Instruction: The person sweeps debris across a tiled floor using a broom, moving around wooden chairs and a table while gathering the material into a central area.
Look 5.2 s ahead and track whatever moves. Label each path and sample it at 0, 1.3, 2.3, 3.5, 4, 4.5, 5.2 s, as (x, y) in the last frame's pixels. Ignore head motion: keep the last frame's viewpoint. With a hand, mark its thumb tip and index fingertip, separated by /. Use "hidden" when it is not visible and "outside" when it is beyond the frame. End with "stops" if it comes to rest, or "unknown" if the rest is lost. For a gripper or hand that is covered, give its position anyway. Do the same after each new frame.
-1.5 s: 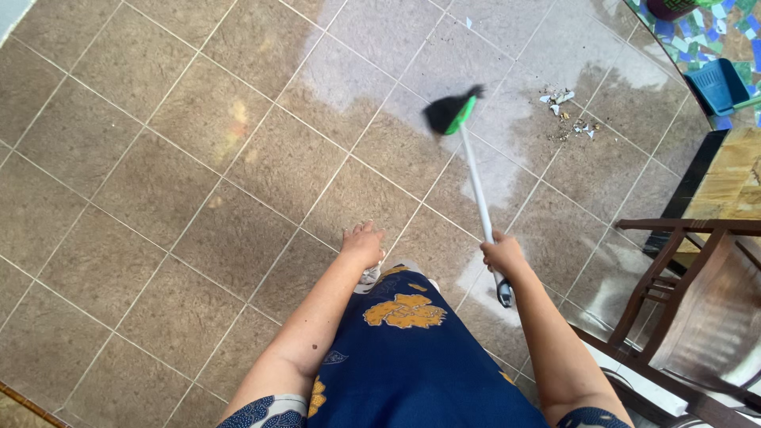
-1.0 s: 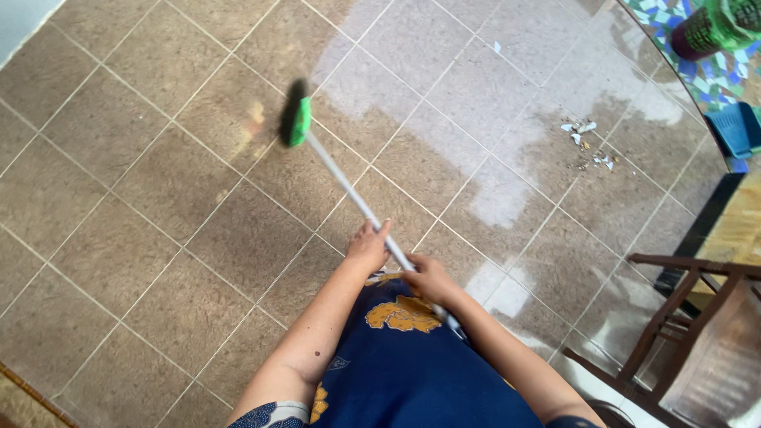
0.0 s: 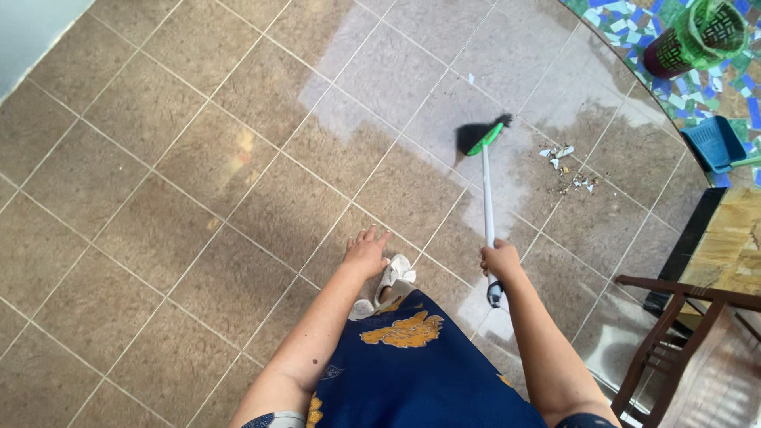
green broom with white handle: (487, 196) (525, 192) (430, 149) (474, 233) (539, 225) (308, 237) (445, 202)
pile of paper scraps and dirt: (565, 168) (565, 168) (565, 168) (565, 168) (582, 178) (551, 189) (551, 189)
left hand: (387, 263)/(388, 232) (418, 248)/(429, 216) (394, 256)/(397, 222) (431, 263)/(444, 232) (422, 263)/(432, 231) (361, 273)/(365, 259) (331, 282)/(335, 271)
right hand: (481, 251)/(481, 250) (518, 247)/(517, 242) (443, 211)/(445, 201) (486, 314)/(491, 297) (528, 303)/(542, 283) (379, 299)/(370, 276) (472, 262)/(473, 255)

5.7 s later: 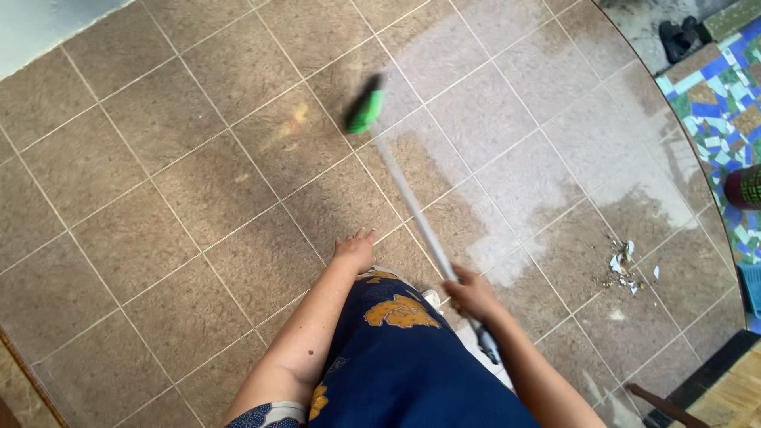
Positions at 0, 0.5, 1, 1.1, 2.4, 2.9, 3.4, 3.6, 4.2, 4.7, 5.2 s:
green broom with white handle: (413, 206) (332, 211) (495, 183) (506, 182) (489, 180) (432, 157) (292, 177) (380, 165) (525, 168) (367, 92) (435, 95)
left hand: (369, 256)/(372, 231) (346, 257)/(344, 238) (379, 243)/(380, 220) (383, 241)/(384, 216) (387, 207)/(389, 180) (376, 204)/(378, 176) (318, 215)/(320, 198) (337, 206)/(341, 186) (382, 173)/(388, 150) (387, 150)/(392, 128) (375, 129)/(384, 111)
right hand: (444, 287)/(447, 267) (387, 265)/(385, 251) (492, 236)/(492, 238) (496, 232)/(497, 233) (508, 234)/(505, 229) (458, 239)/(462, 220) (351, 231)/(345, 214) (424, 228)/(423, 216) (504, 217)/(512, 215) (411, 180)/(408, 164) (446, 164)/(448, 156)

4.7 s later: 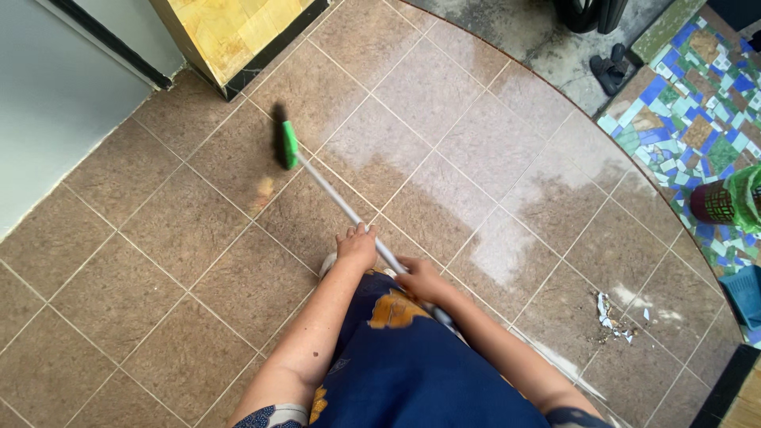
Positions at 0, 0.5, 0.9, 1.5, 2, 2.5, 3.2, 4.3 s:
green broom with white handle: (342, 204) (408, 183) (455, 162) (337, 132) (492, 170) (456, 133) (378, 72) (499, 111)
left hand: (372, 250)/(373, 226) (357, 230)/(363, 209) (366, 212)/(371, 186) (343, 196)/(346, 168) (375, 188)/(383, 163) (413, 171)/(419, 146) (363, 114)/(371, 101) (410, 113)/(425, 99)
right hand: (400, 280)/(394, 261) (431, 247)/(432, 236) (440, 224)/(449, 213) (359, 195)/(361, 181) (481, 221)/(481, 217) (460, 209)/(468, 197) (395, 129)/(398, 122) (460, 162)/(474, 161)

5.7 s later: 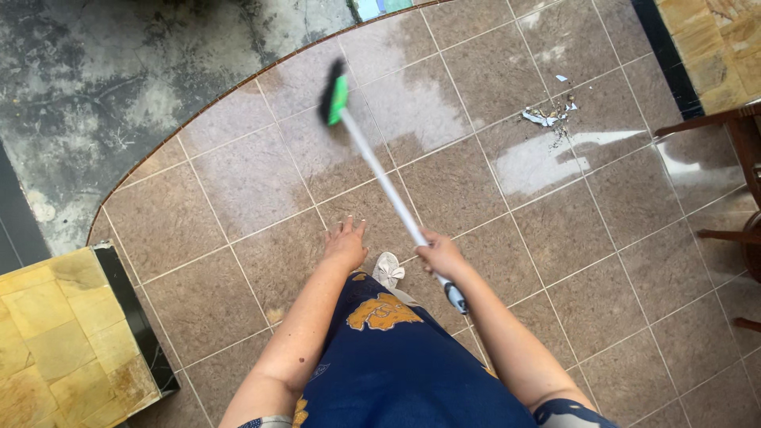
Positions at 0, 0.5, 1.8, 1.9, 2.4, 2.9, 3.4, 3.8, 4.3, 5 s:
green broom with white handle: (383, 178) (438, 203) (334, 169) (357, 149) (414, 98) (367, 111) (490, 94) (441, 111) (462, 164) (474, 179)
left hand: (366, 251)/(363, 221) (375, 242)/(375, 212) (322, 206)/(328, 184) (318, 199)/(324, 178) (321, 183)/(326, 156) (341, 161)/(348, 138) (354, 154)/(362, 130) (391, 145)/(402, 127) (392, 137)/(412, 126) (442, 215)/(428, 221)
right hand: (420, 250)/(423, 228) (478, 275)/(478, 257) (382, 215)/(377, 202) (401, 203)/(400, 190) (416, 158)/(425, 140) (400, 172)/(400, 156) (479, 142)/(484, 132) (450, 184)/(460, 170) (437, 215)/(447, 208) (426, 235)/(426, 227)

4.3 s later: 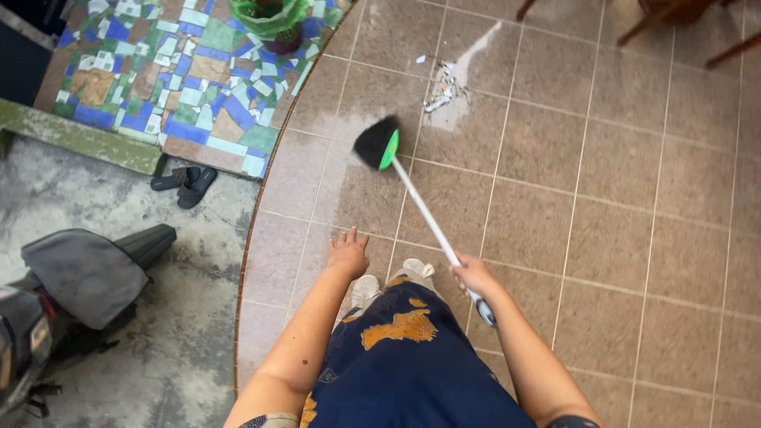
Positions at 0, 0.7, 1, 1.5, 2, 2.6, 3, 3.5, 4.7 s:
green broom with white handle: (426, 213) (449, 236) (489, 287) outside (498, 387) (558, 348) (559, 410) (501, 282) (517, 263)
left hand: (362, 260)/(366, 234) (455, 280)/(450, 287) (478, 337)/(466, 327) (487, 399)/(492, 368) (455, 363)/(462, 336) (495, 383)/(513, 359) (469, 361)/(484, 336) (483, 343)/(494, 318) (507, 323)/(518, 298)
right hand: (451, 270)/(450, 252) (464, 325)/(457, 316) (471, 372)/(465, 357) outside outside/(469, 427) (525, 409)/(533, 395) outside (485, 344)/(491, 328) (503, 324)/(511, 311)

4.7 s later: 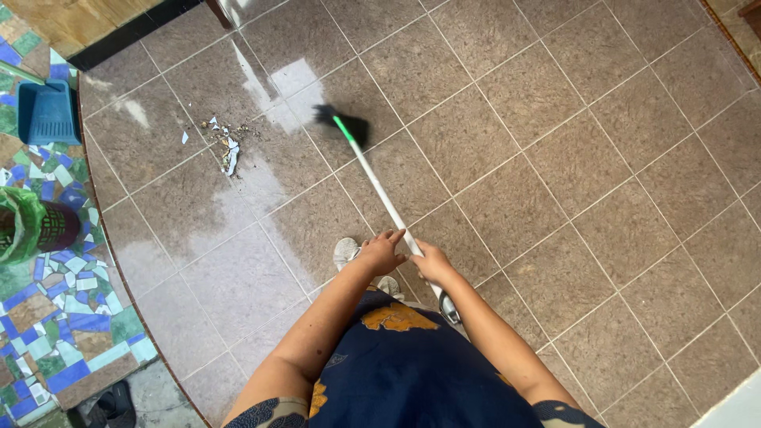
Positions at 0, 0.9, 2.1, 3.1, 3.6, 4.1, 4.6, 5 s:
green broom with white handle: (384, 199) (412, 194) (410, 135) (410, 125) (339, 102) (322, 132) (299, 138) (354, 164)
left hand: (406, 259)/(403, 228) (382, 231)/(378, 203) (420, 183)/(409, 155) (402, 186)/(394, 154) (373, 181)/(365, 148) (339, 204)/(328, 172) (348, 196)/(339, 163) (351, 201)/(341, 168)
right hand: (411, 257)/(413, 238) (423, 249)/(431, 230) (437, 184)/(433, 170) (436, 166)/(435, 150) (398, 156)/(394, 132) (363, 171)/(362, 149) (372, 189)/(364, 163) (397, 205)/(396, 183)

